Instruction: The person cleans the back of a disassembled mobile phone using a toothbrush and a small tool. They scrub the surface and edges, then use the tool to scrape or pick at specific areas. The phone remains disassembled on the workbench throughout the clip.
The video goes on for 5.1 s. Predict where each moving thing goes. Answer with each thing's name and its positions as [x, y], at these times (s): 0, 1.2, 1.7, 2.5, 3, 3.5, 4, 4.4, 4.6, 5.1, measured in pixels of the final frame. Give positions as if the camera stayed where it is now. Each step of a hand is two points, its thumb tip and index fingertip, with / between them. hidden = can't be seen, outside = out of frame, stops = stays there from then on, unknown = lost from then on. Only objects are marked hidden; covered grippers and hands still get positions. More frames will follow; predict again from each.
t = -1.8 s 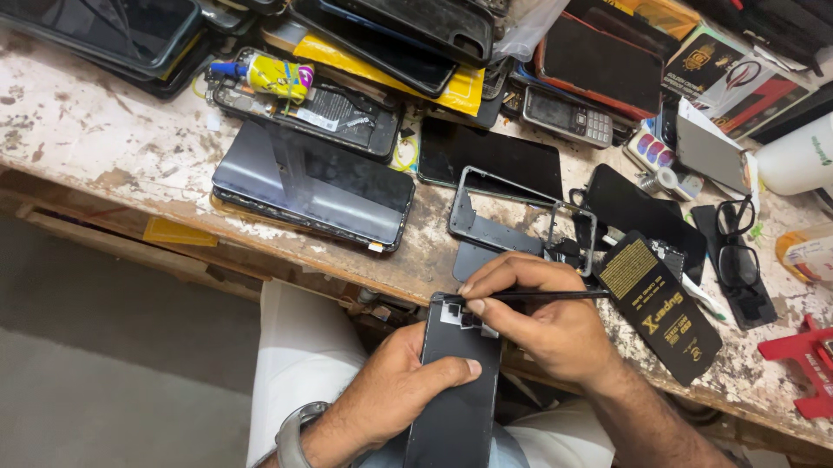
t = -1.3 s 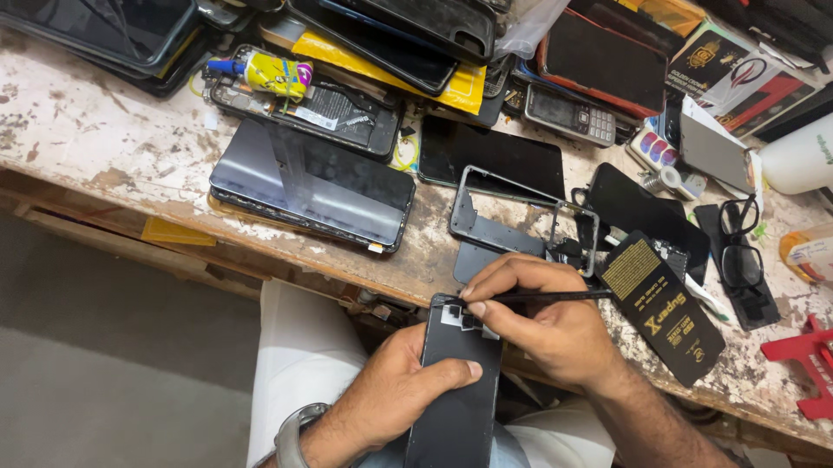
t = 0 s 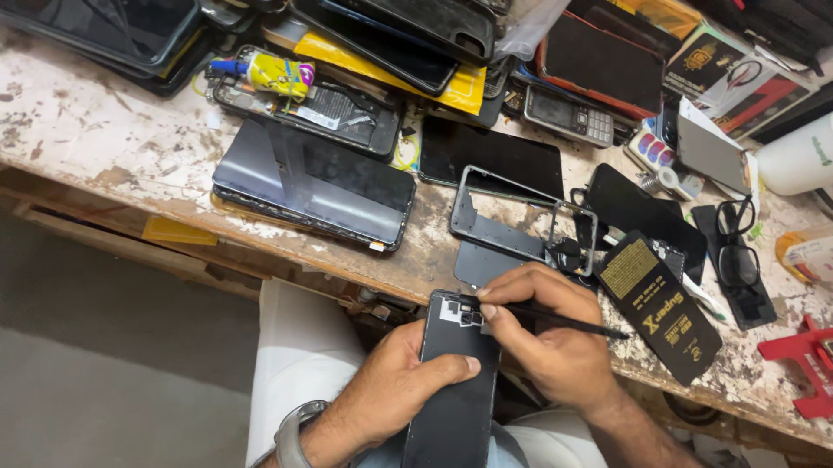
dark disassembled phone body: [456, 385] hidden [480, 358] [371, 330] [343, 334] [366, 315] [409, 324] [427, 333] [423, 332] [398, 334]
black tweezers: [549, 317] hidden [641, 364] [651, 387] [543, 301] stops
white and green toothbrush: [700, 292] [700, 292] [700, 292] [700, 292] [700, 292] [677, 281] [685, 257] [749, 249] [623, 344] [595, 362]
left hand: [470, 366]/[477, 355] [544, 445]/[572, 403] [408, 318]/[416, 282] [415, 373]/[386, 272] [358, 279]/[382, 298] [380, 286]/[400, 280] [441, 365]/[443, 272] [458, 371]/[457, 271] [456, 367]/[451, 272] [440, 366]/[430, 270]
right hand: [487, 311]/[484, 303] [693, 452]/[669, 409] [592, 339]/[577, 314] [600, 353]/[587, 314] [600, 318]/[609, 299] [642, 284]/[645, 272] [674, 263]/[683, 246] [711, 271]/[730, 236] [637, 366]/[634, 325] [613, 410]/[577, 352]

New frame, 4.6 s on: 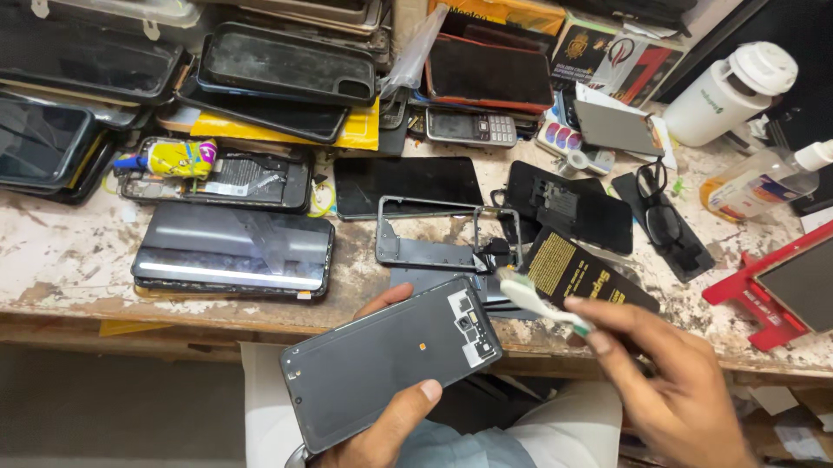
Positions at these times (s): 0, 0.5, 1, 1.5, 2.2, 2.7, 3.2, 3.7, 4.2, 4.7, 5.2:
dark disassembled phone body: [389, 361] [363, 370] [363, 365] [367, 363] [390, 370] [384, 366] [373, 408] [264, 399] [338, 402] [385, 423] [374, 403]
white and green toothbrush: [577, 325] [558, 348] [573, 351] [598, 369] [480, 416] [576, 361] [567, 357] outside [612, 393] [522, 356] [495, 331]
left hand: [426, 388]/[406, 296] [408, 391]/[383, 299] [405, 386]/[377, 292] [407, 387]/[384, 287] [423, 398]/[426, 321] [414, 393]/[420, 326] [428, 406]/[398, 336] [350, 403]/[280, 325] [397, 403]/[344, 325] [440, 416]/[386, 347] [429, 404]/[383, 333]
right hand: [602, 341]/[590, 302] [595, 389]/[547, 341] [605, 376]/[581, 329] [557, 394]/[558, 343] [510, 420]/[495, 392] [564, 376]/[560, 367] [534, 387]/[536, 375] outside [556, 398]/[549, 383] [507, 373]/[502, 358] [486, 359]/[476, 350]

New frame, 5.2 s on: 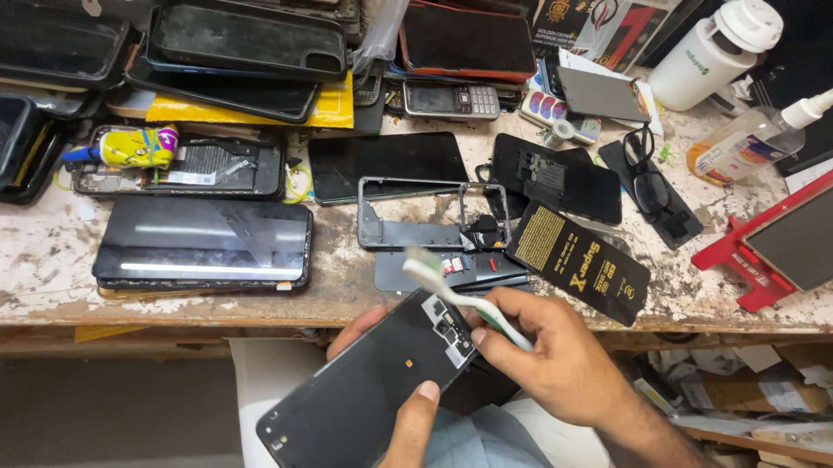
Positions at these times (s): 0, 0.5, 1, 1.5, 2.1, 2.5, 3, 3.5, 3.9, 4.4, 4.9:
dark disassembled phone body: [368, 390] [367, 390] [367, 412] [367, 410] [361, 410] [361, 408] [366, 393] [402, 398] [383, 381] [416, 388] [363, 349]
white and green toothbrush: [487, 311] [509, 301] [530, 381] [504, 342] [487, 329] [493, 321] [515, 319] [524, 343] [529, 342] [478, 325] [581, 295]
left hand: [425, 387]/[374, 319] [416, 394]/[373, 321] [420, 405]/[367, 344] [414, 413]/[371, 337] [403, 411]/[372, 332] [399, 414]/[372, 336] [395, 414]/[387, 332] [421, 429]/[434, 391] [403, 410]/[417, 354] [430, 405]/[439, 355] [375, 366]/[398, 306]
right hand: [479, 339]/[469, 330] [495, 321]/[487, 321] [550, 403]/[525, 355] [551, 378]/[501, 329] [551, 354]/[463, 326] [538, 345]/[460, 318] [566, 347]/[512, 313] [580, 376]/[495, 348] [579, 381]/[492, 342] [552, 367]/[476, 332] [604, 324]/[582, 278]

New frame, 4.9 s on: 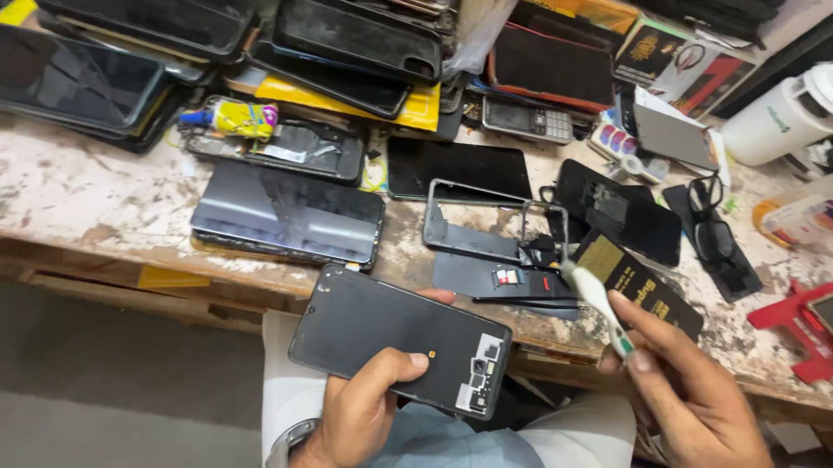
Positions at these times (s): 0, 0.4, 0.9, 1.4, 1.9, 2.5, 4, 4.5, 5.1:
dark disassembled phone body: [400, 342] [406, 348] [427, 359] [437, 357] [432, 360] [414, 355] [461, 393] stops
white and green toothbrush: [617, 333] [567, 329] [490, 343] [495, 361] [597, 308] [486, 395] [474, 258] stops
left hand: [410, 360]/[439, 308] [415, 363]/[438, 314] [441, 383]/[461, 332] [453, 379]/[460, 384] [417, 322]/[483, 345] [315, 292]/[467, 298] [404, 291]/[523, 334] [411, 297]/[523, 358] [407, 297]/[516, 344]
right hand: [638, 366]/[621, 316] [546, 350]/[541, 336] [509, 358]/[499, 329] [520, 370]/[513, 338] [578, 332]/[559, 307] [524, 383]/[462, 364] [472, 297]/[466, 291] [467, 296]/[459, 301] [460, 297]/[453, 298]

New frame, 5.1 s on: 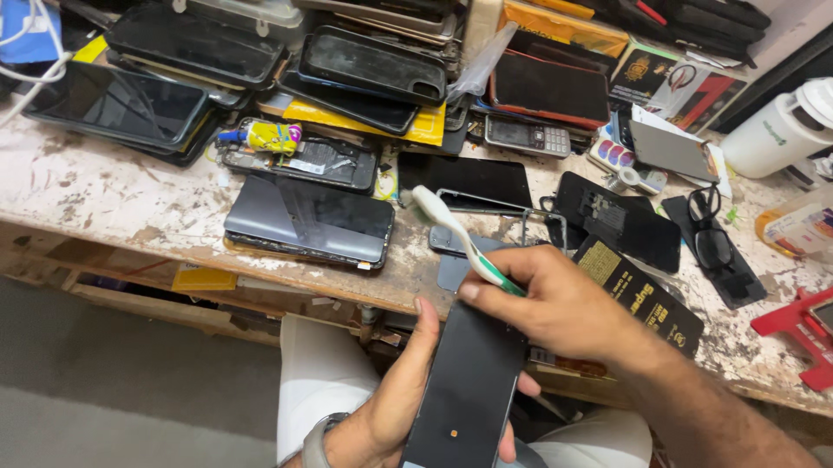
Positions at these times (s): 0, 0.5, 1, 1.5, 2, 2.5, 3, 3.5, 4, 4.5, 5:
dark disassembled phone body: [467, 396] [465, 394] [467, 395] [467, 396] [459, 415] [455, 421] [467, 412] [475, 421] [477, 441] stops
white and green toothbrush: [484, 265] [476, 269] [482, 267] [486, 264] [470, 337] [499, 393] [740, 230] [529, 315] [528, 301] [513, 312] [517, 309]
left hand: [416, 300]/[521, 347] [417, 300]/[517, 358] [422, 299]/[519, 355] [423, 298]/[522, 369] [435, 316]/[515, 368] [445, 316]/[516, 394] [447, 310]/[534, 385] [456, 319]/[535, 384] [463, 329]/[542, 434] [459, 329]/[547, 415] [458, 330]/[544, 422]
right hand: [466, 300]/[460, 302] [467, 299]/[460, 299] [471, 299]/[466, 302] [468, 295]/[461, 303] [485, 340]/[469, 321] [501, 356]/[474, 332] [683, 200]/[668, 223] [500, 336]/[506, 322] [500, 361]/[512, 352] [490, 378]/[509, 357] [510, 360]/[507, 354]

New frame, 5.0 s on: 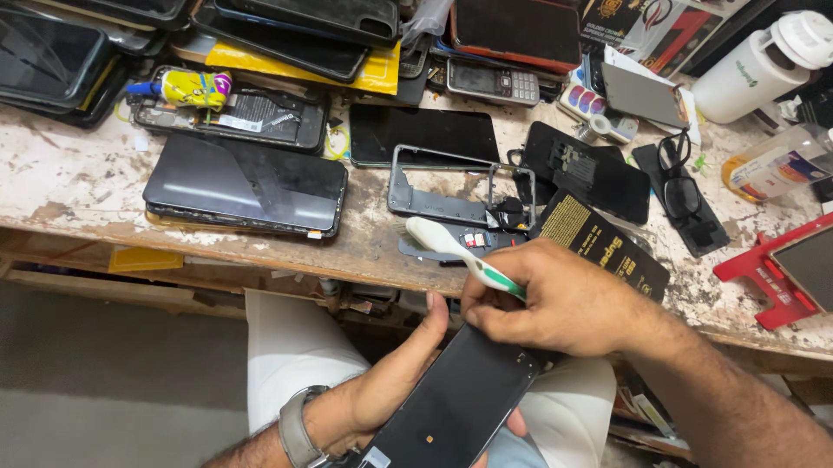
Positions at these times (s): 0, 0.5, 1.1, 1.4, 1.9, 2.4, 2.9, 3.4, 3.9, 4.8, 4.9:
dark disassembled phone body: [456, 407] [457, 408] [471, 382] [425, 361] [340, 325] [348, 320] [364, 336] [384, 331] stops
black tweezers: [490, 261] [490, 261] [490, 261] [490, 261] [490, 261] [490, 261] [490, 261] [655, 233] [553, 317] [550, 340] [547, 337]
white and green toothbrush: [485, 272] [493, 275] [540, 284] [586, 292] [708, 264] [691, 267] [702, 259] stops
left hand: [428, 295]/[516, 380] [431, 296]/[520, 379] [430, 282]/[506, 355] [430, 329]/[445, 289] [397, 347]/[389, 285] [401, 331]/[394, 268] [415, 341]/[402, 280] [427, 339]/[430, 317] [427, 341]/[431, 321] [427, 334]/[427, 306] [426, 336]/[426, 307]
right hand: [480, 323]/[478, 317] [478, 328]/[478, 320] [489, 341]/[481, 339] [511, 318]/[498, 318] [696, 276]/[689, 268] [675, 268]/[695, 254] [518, 282]/[517, 257] [597, 262]/[600, 237] [518, 319]/[529, 302] [506, 336]/[512, 317] [504, 337]/[512, 318]

